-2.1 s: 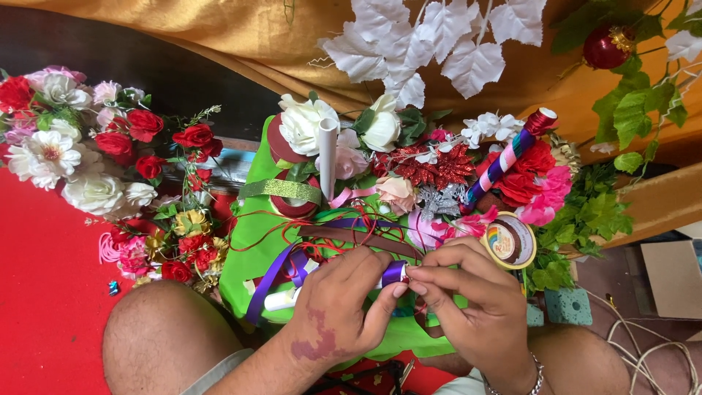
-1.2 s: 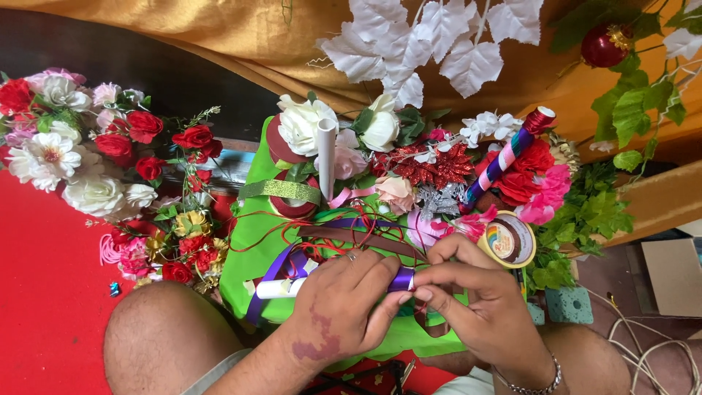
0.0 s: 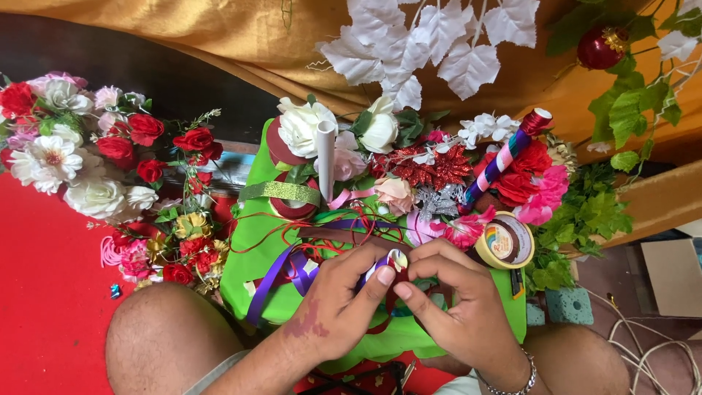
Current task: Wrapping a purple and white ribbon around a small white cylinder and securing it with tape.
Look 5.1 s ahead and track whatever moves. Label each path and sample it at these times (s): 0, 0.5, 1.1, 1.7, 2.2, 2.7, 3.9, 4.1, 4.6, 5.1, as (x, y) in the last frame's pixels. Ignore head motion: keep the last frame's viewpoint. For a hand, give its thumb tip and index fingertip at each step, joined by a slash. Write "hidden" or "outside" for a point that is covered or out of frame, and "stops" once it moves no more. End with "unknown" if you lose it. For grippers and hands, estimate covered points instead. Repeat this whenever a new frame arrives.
white tube wrapped in purple ribbon: (364, 283) (367, 285) (365, 293) (363, 308) (363, 316) (364, 290) (371, 294) (368, 300) (347, 300) (339, 297)
red satin ribbon: (399, 282) (397, 283) (396, 287) (395, 283) (393, 289) (401, 280) (398, 294) (390, 305) (400, 313) (408, 313)
left hand: (386, 277)/(397, 267) (386, 275)/(398, 279) (382, 267)/(389, 279) (372, 260)/(387, 274) (369, 265)/(390, 277) (375, 264)/(389, 267) (391, 304)/(397, 284) (391, 321)/(393, 295) stops
right hand: (402, 294)/(407, 285) (402, 291)/(411, 283) (407, 301)/(405, 287) (409, 291)/(409, 291) (407, 299)/(409, 294) (416, 296)/(418, 284) (405, 304)/(421, 288) (430, 319)/(426, 294) (429, 321)/(421, 305) (426, 313)/(426, 306)

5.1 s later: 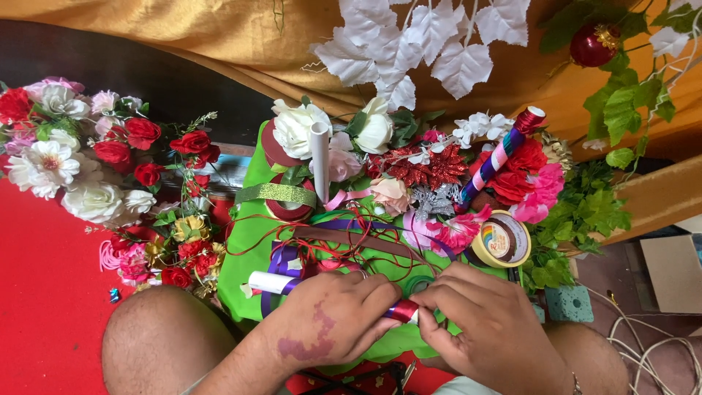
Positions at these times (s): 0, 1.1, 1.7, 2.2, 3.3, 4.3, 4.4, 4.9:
white tube wrapped in purple ribbon: (335, 297) (367, 351) (373, 352) (373, 356) (375, 344) (372, 341) (373, 344) (377, 346)
red satin ribbon: (404, 312) (384, 373) (385, 375) (381, 380) (393, 348) (392, 345) (390, 347) (387, 372)
left hand: (391, 323)/(390, 297) (384, 363)/(379, 374) (384, 358)/(380, 372) (382, 362)/(394, 376) (390, 367)/(405, 347) (392, 364)/(394, 353) (391, 362)/(393, 362) (387, 361)/(396, 366)
right hand: (421, 312)/(421, 305) (421, 367)/(416, 362) (420, 371)/(418, 361) (417, 371)/(417, 366) (411, 358)/(414, 335) (419, 353)/(433, 337) (420, 361)/(425, 342) (421, 366)/(416, 355)

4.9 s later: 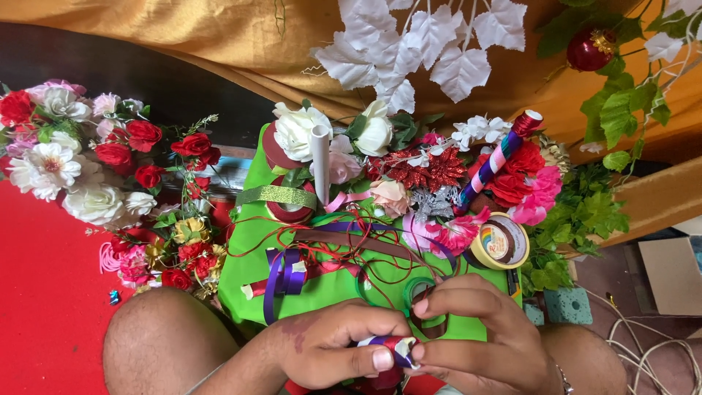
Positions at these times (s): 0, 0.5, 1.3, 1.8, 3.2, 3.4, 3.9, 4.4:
white tube wrapped in purple ribbon: (377, 345) (346, 277) (269, 248) (294, 252) (290, 260) stops
red satin ribbon: (387, 371) (369, 299) (421, 272) (423, 277) hidden hidden hidden hidden
roll of yellowish masking tape: (500, 241) (500, 241) (500, 241) (500, 241) (384, 252) (395, 248) (376, 258) (380, 266)
left hand: (387, 359)/(396, 365) (363, 282)/(373, 268) (317, 231)/(310, 213) (350, 252)/(344, 231) (378, 291)/(397, 247) (378, 306)/(393, 257) (385, 302)/(395, 269) (388, 307)/(403, 276)
right hand: (421, 365)/(416, 354) (369, 335)/(366, 286) (508, 311)/(513, 326) (486, 282)/(483, 260) (394, 301)/(403, 284) (407, 297)/(413, 277) (405, 291)/(408, 279) (417, 289)/(418, 276)

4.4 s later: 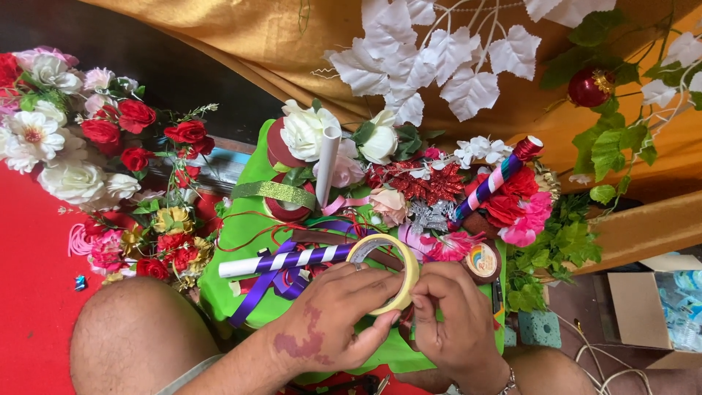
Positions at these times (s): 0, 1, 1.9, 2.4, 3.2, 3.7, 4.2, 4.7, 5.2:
roll of yellowish masking tape: (382, 273) (396, 292) (378, 262) (379, 267) (374, 268) stops
left hand: (390, 316)/(409, 286) (391, 321)/(396, 305) (390, 300)/(394, 293) (385, 298)/(382, 298) (386, 299)/(389, 298) (381, 295)/(383, 294) (382, 295)/(382, 293) (379, 293)/(383, 288) (379, 297)/(375, 300)
right hand: (414, 298)/(418, 286) (427, 301)/(414, 295) (409, 296)/(413, 287) (409, 297)/(415, 288) (403, 295)/(408, 288) (397, 297)/(409, 280) (396, 296)/(402, 288) (396, 296)/(399, 280) (391, 298)/(398, 293)

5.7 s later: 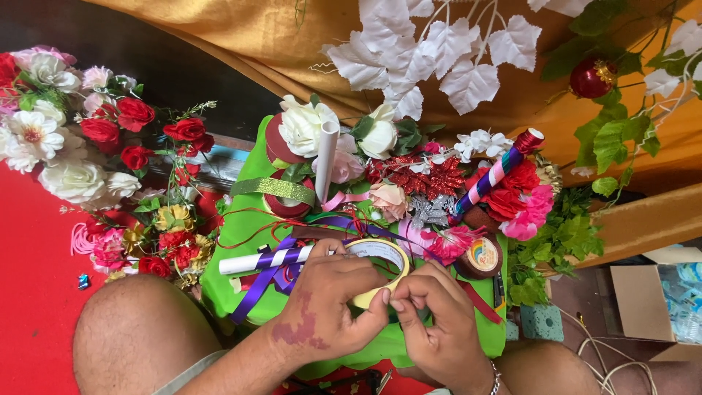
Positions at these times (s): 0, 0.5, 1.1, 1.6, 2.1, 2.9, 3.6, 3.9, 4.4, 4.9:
white tube wrapped in purple ribbon: (292, 256) (292, 256) (292, 256) (292, 256) (292, 256) (289, 258) (298, 255) (291, 253) (328, 269) (326, 276)
red satin ribbon: (474, 295) (474, 295) (474, 295) (474, 295) (455, 293) (426, 290) (429, 289) (422, 285) (430, 288) (435, 289)
roll of yellowish masking tape: (374, 272) (372, 271) (375, 276) (375, 274) (385, 290) (483, 259) (496, 253) stops
small torn piece of tape: hidden hidden hidden hidden (410, 287) hidden hidden hidden (427, 256) (426, 262)
left hand: (380, 298)/(373, 305) (377, 297)/(375, 294) (380, 304)/(369, 303) (379, 300)/(375, 296) (379, 329)/(382, 313) (324, 251)/(330, 215) (329, 249)/(332, 231) (339, 255)/(339, 236) (373, 281)/(377, 250) (376, 293)/(380, 259)
right hand: (393, 305)/(397, 301) (397, 301)/(397, 279) (395, 299)/(400, 294) (395, 307)/(398, 301) (411, 326)/(418, 297) (474, 280)/(487, 262) (493, 264)/(525, 234) (475, 265)/(509, 230) (405, 304)/(436, 261) (397, 303)/(434, 270)

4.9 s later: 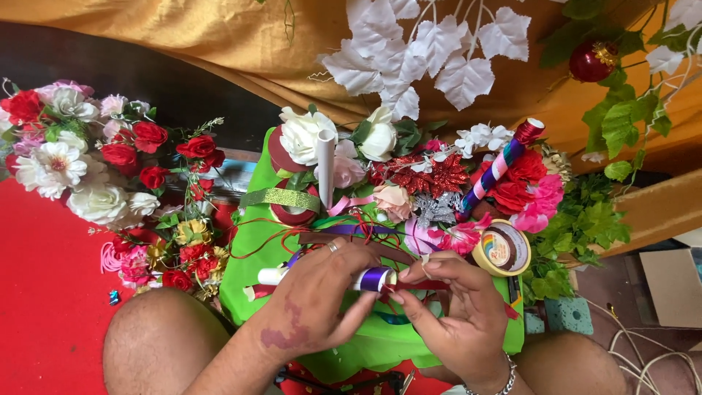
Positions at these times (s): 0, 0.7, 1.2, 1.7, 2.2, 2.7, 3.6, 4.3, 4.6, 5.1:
red satin ribbon: (426, 285) (408, 285) (429, 287) (428, 287) (430, 286) (431, 287) (426, 287) (460, 295) (475, 299) (502, 306)
small torn piece of tape: (424, 261) (413, 292) (406, 289) (404, 286) (400, 287) (397, 289) (400, 293) (392, 280) hidden hidden
left hand: (375, 293)/(374, 260) (383, 292)/(378, 263) (387, 293)/(384, 266) (387, 292)/(381, 270) (388, 292)/(380, 271) (390, 297)/(379, 272) (387, 299)/(381, 278) (385, 290)/(375, 268) (385, 290)/(376, 269) (389, 297)/(382, 278)
right hand: (399, 303)/(431, 268) (420, 303)/(420, 296) (410, 300)/(410, 292) (405, 299)/(408, 290) (405, 295)/(408, 289) (401, 295)/(405, 285) (409, 296)/(415, 278) (397, 294)/(398, 285) (398, 297)/(398, 280) (403, 305)/(398, 298)

